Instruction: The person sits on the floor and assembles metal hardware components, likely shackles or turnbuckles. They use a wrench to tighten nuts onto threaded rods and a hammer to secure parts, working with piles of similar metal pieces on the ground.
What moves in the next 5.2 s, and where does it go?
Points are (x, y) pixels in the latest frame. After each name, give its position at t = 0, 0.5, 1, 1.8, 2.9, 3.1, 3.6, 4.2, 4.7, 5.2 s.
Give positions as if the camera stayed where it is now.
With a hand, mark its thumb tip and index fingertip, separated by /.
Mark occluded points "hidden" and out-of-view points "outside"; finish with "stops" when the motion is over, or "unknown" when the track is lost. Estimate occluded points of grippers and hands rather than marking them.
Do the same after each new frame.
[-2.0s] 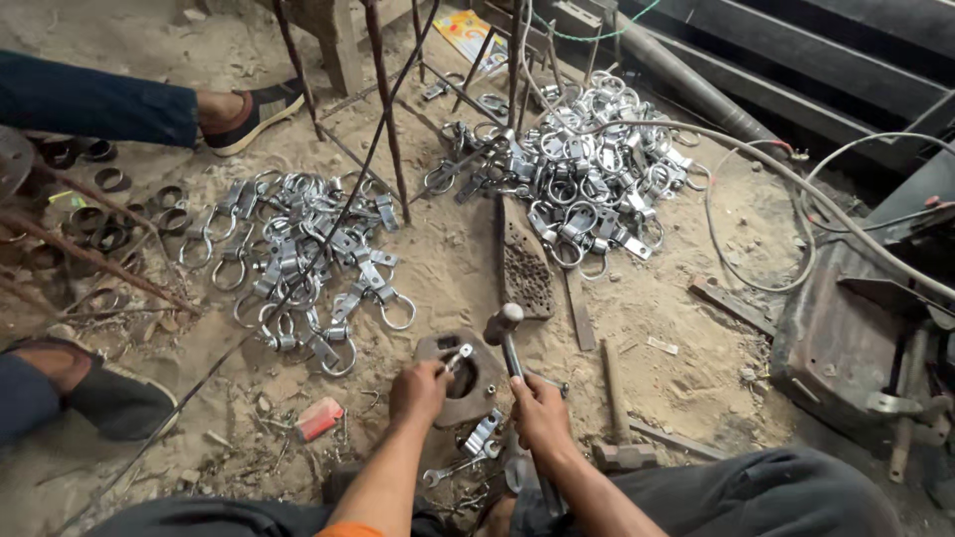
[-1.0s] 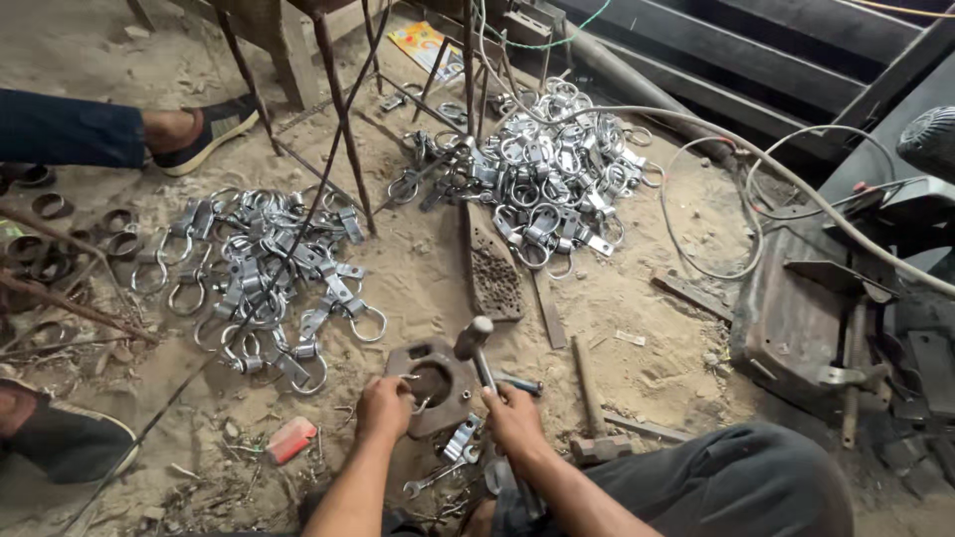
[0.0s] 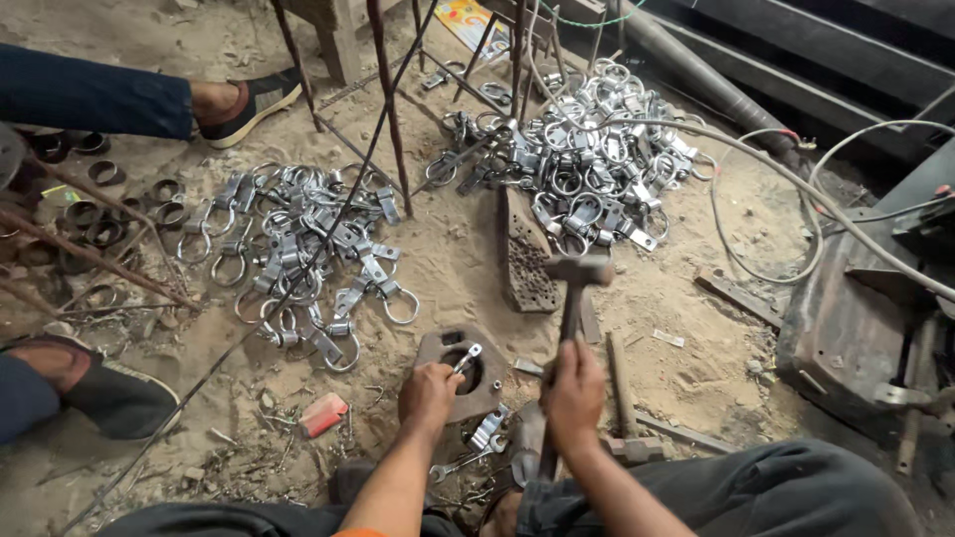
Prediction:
steel-handled hammer: (567, 340) (554, 371) (538, 372) (534, 411) stops
U-shaped metal shackle: (461, 364) (460, 357) (461, 360) (439, 350) (437, 369) (445, 371) (427, 379) (443, 417) (458, 429) (460, 437)
folded metal bracket with hole: (488, 430) (488, 430) (488, 430) (488, 430) (489, 430) (491, 427) (463, 397) (462, 387) (473, 390) (486, 375)
left hand: (469, 369)/(458, 371) (468, 363)/(457, 352) (468, 365)/(459, 361) (427, 343)/(427, 315) (404, 318)/(429, 329) (412, 319)/(436, 330) (408, 327)/(425, 330) (454, 365)/(469, 390) (466, 369)/(459, 421) (463, 363)/(485, 399)
right hand: (553, 356)/(545, 361) (548, 358)/(547, 357) (534, 362)/(528, 369) (512, 409)/(516, 381) (499, 455)/(480, 441) (493, 446)/(481, 446) (473, 422)/(467, 388) (486, 408)/(475, 375) (491, 410)/(473, 381) (499, 377)/(490, 347)

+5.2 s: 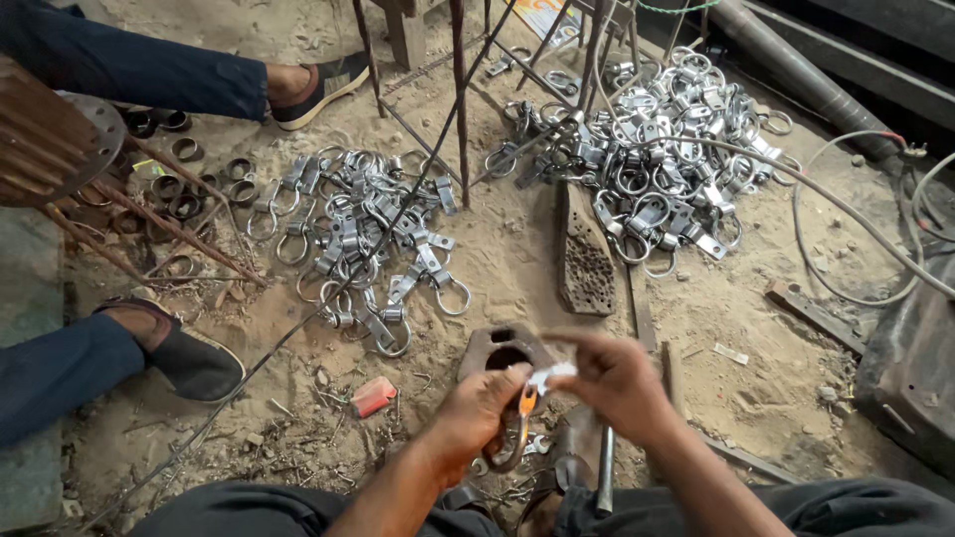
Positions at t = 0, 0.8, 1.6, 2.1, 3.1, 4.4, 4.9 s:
U-shaped metal shackle: (512, 433) (493, 370) (490, 368) (503, 372) (513, 377) (506, 380) (499, 387)
folded metal bracket with hole: (551, 377) (464, 303) (468, 303) (492, 301) (484, 288) (497, 306) (488, 306)
small steel bolt: hidden hidden hidden hidden (559, 325) (524, 337) (513, 339)
left hand: (520, 359)/(538, 397) (475, 325)/(489, 336) (482, 326)/(492, 340) (496, 331)/(504, 338) (482, 328)/(498, 333) (512, 352)/(514, 332) (507, 352)/(507, 334)
right hand: (554, 377)/(546, 344) (539, 448)/(542, 453) (527, 439)/(533, 448) (526, 438)/(530, 446) (564, 331)/(565, 288) (533, 353)/(534, 335) (512, 380)/(522, 332)

